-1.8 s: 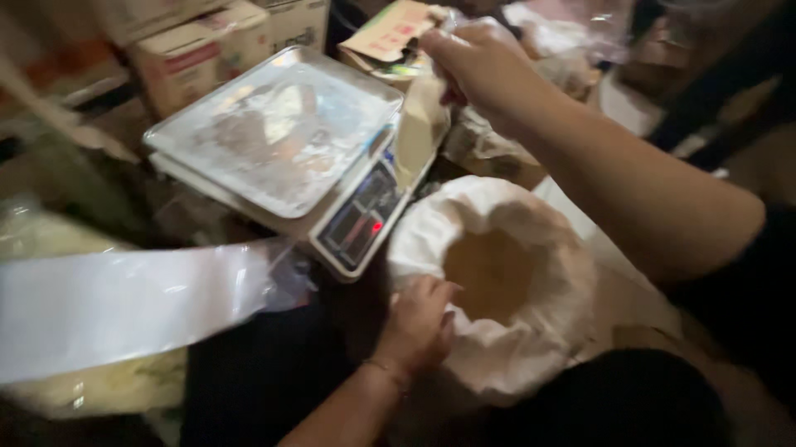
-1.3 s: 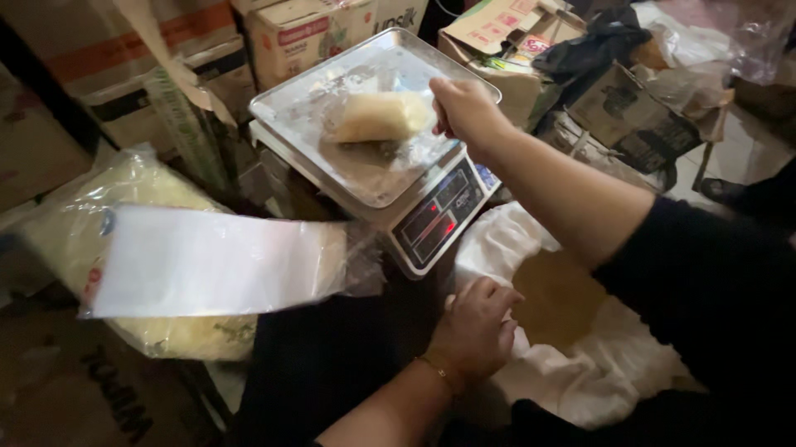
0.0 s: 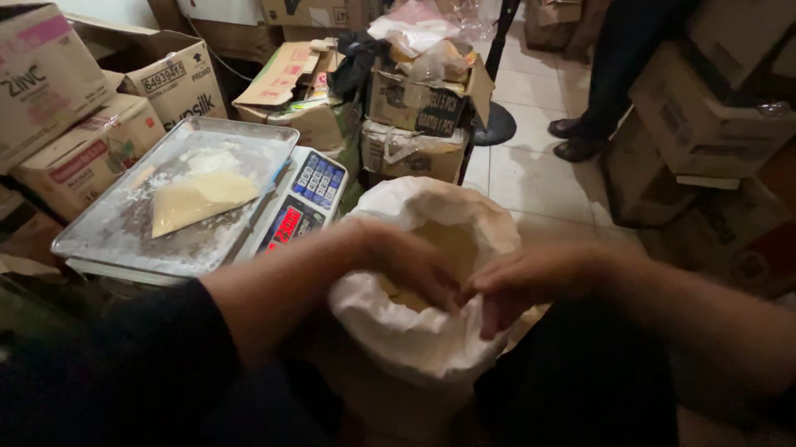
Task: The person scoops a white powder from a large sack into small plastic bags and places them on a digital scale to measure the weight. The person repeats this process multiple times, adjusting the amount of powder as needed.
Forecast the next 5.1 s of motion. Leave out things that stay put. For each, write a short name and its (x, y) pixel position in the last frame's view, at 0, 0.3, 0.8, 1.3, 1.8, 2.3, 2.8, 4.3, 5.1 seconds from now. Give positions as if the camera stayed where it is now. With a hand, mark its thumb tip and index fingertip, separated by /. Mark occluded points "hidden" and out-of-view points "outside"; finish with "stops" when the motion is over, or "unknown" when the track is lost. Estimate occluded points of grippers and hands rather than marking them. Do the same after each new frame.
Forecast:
left hand: (447, 314)/(454, 304) (317, 114)/(302, 61) (312, 162)/(276, 105) (387, 307)/(361, 256) (368, 323)/(347, 278) (366, 316)/(342, 276) (361, 307)/(337, 268) (359, 314)/(334, 278) (333, 317)/(348, 332)
right hand: (479, 282)/(462, 306) (610, 151)/(613, 164) (626, 190)/(617, 195) (453, 280)/(444, 277) (452, 283)/(449, 273) (395, 306)/(393, 309) (371, 305)/(370, 310) (442, 319)/(451, 316) (440, 321)/(446, 311)

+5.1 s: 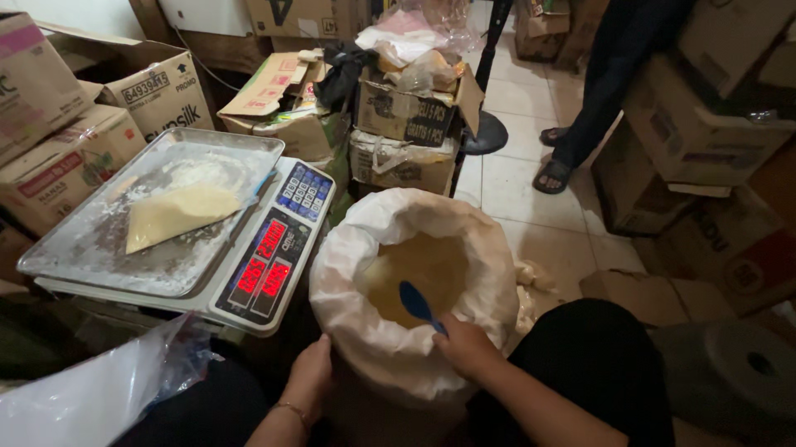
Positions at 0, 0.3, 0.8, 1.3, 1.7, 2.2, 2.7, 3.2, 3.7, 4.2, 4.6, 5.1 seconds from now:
left hand: (324, 335)/(341, 349) (327, 336)/(344, 342) (329, 335)/(347, 346) (326, 339)/(337, 345) (331, 338)/(346, 346) (340, 353)/(345, 352) stops

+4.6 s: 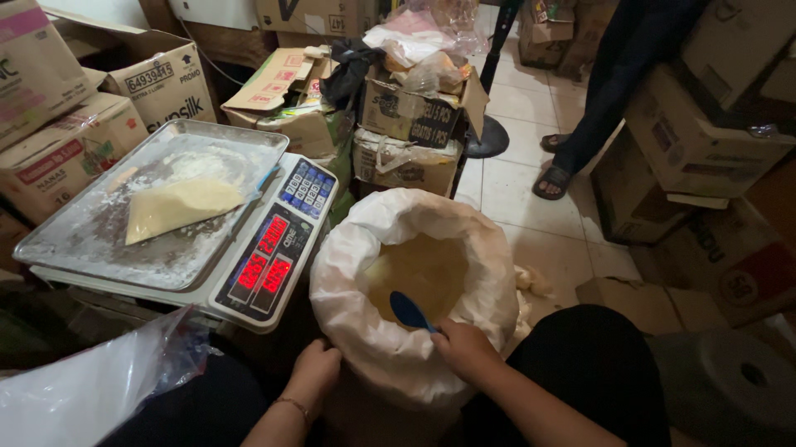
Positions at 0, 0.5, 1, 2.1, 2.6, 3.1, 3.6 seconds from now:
blue plastic scoop: (413, 314) (413, 315) (423, 300) (280, 179) (241, 187) (249, 203) (254, 201)
left hand: (339, 351)/(342, 343) (339, 350)/(344, 340) (347, 349)/(342, 346) (360, 344)/(352, 346) (351, 348)/(347, 345) stops
right hand: (433, 337)/(437, 333) (433, 337)/(435, 332) (446, 324)/(450, 319) (317, 171)/(316, 184) (267, 178)/(277, 180) (291, 203)/(282, 218) (303, 203)/(296, 217)

